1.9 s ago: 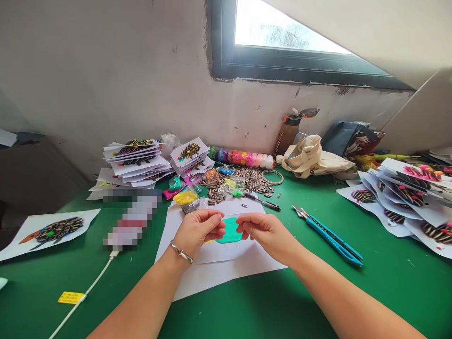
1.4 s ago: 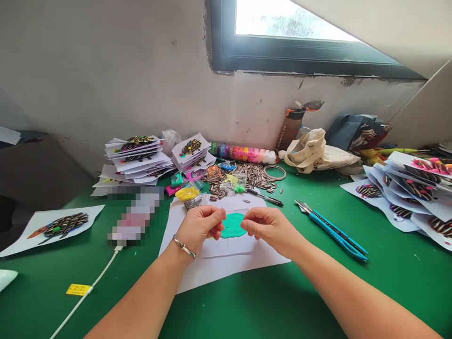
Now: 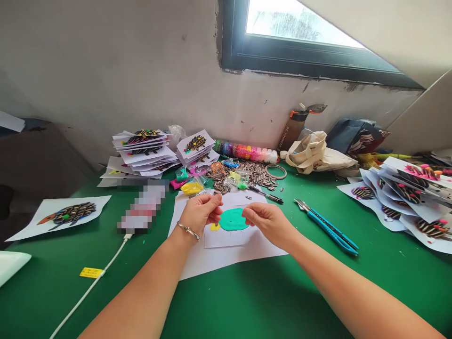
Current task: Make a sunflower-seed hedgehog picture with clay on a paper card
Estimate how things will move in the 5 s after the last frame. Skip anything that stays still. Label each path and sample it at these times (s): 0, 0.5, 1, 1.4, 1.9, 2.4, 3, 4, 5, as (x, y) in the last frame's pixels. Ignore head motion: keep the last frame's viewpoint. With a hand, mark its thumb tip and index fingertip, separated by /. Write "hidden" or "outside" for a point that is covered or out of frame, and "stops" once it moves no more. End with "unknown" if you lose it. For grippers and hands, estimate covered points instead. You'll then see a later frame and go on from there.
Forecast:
small gray clay piece: hidden (234, 213) (231, 214) (238, 214) hidden hidden (239, 231) stops
left hand: (225, 195)/(222, 206) (237, 212)/(238, 220) (237, 212)/(236, 220) (230, 203)/(228, 208) (230, 202)/(226, 208) (227, 200)/(224, 205) (223, 201)/(222, 205) (226, 203)/(224, 207) (227, 203)/(225, 206)
right hand: (245, 210)/(246, 223) (238, 215)/(235, 215) (236, 217)/(230, 217) (243, 216)/(238, 217) (241, 218)/(240, 224) (246, 231)/(239, 233) (248, 232)/(240, 232) (250, 232)/(242, 232) (251, 237)/(239, 236)

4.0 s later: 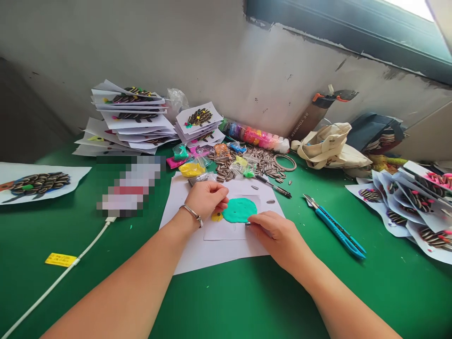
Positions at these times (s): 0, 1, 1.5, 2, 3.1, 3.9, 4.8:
left hand: (232, 190)/(229, 194) (233, 191)/(230, 194) (232, 191)/(229, 195) (231, 190)/(229, 195) (234, 190)/(228, 195) (235, 190)/(229, 195) (244, 184)/(234, 211)
right hand: (256, 226)/(246, 224) (257, 231)/(243, 229) (259, 240)/(244, 238) (263, 241)/(246, 238) (256, 237)/(245, 233) (257, 235)/(245, 232) (237, 202)/(233, 195)

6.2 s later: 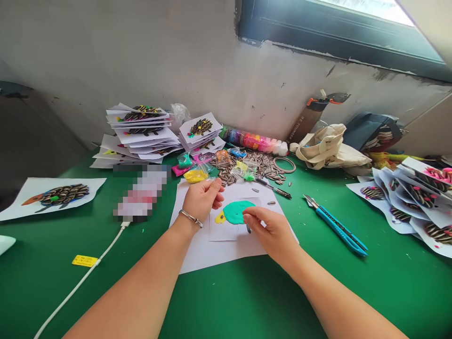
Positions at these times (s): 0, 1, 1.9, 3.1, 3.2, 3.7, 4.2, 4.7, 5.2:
small gray clay piece: (244, 214) (237, 219) hidden (235, 228) (236, 228) (236, 227) (236, 228) (236, 227) (239, 224)
left hand: (223, 178)/(224, 192) (215, 184)/(216, 197) (220, 188)/(218, 202) (220, 190)/(219, 205) (221, 190)/(218, 206) (221, 191)/(218, 205) (221, 193)/(219, 205) (220, 195)/(220, 203) (220, 194)/(221, 202)
right hand: (247, 217)/(242, 221) (243, 223)/(236, 223) (241, 224)/(233, 227) (246, 233)/(234, 231) (245, 233)/(233, 231) (246, 231)/(234, 229) (248, 233)/(236, 233) (248, 240)/(241, 244) (248, 235)/(240, 236)

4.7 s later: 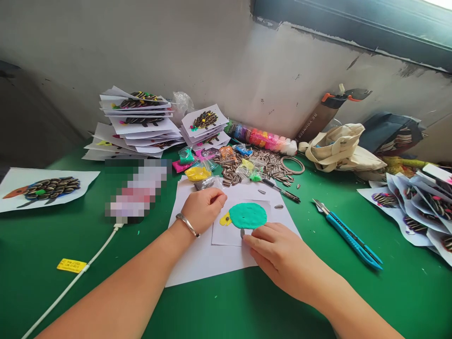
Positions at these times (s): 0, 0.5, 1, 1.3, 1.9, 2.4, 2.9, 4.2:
right hand: (256, 249)/(247, 252) (256, 243)/(246, 243) (260, 238)/(249, 237) (257, 238)/(245, 234) (256, 240)/(241, 231) (258, 237)/(243, 225) (256, 238)/(241, 230) (270, 236)/(255, 234)

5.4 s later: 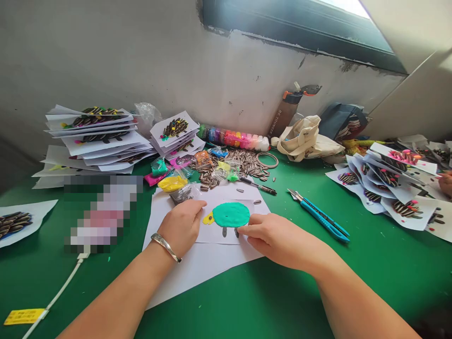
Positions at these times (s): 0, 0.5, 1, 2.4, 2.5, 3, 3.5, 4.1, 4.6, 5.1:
striped sunflower seed: (257, 202) (257, 202) (257, 202) (257, 202) (257, 202) (257, 201) (258, 196) (246, 229) (241, 231) (242, 231)
left hand: (201, 209)/(207, 205) (201, 209)/(207, 206) (202, 208)/(207, 206) (201, 209)/(207, 205) (202, 209)/(208, 205) (201, 214)/(209, 209) (204, 214)/(209, 207) (227, 243)/(230, 220) stops
right hand: (253, 237)/(249, 245) (255, 239)/(246, 245) (256, 243)/(246, 246) (254, 239)/(238, 241) (256, 228)/(240, 226) (263, 203)/(255, 204) (265, 199)/(258, 197) (253, 234)/(246, 232) (249, 238)/(244, 239) (250, 238)/(243, 235)

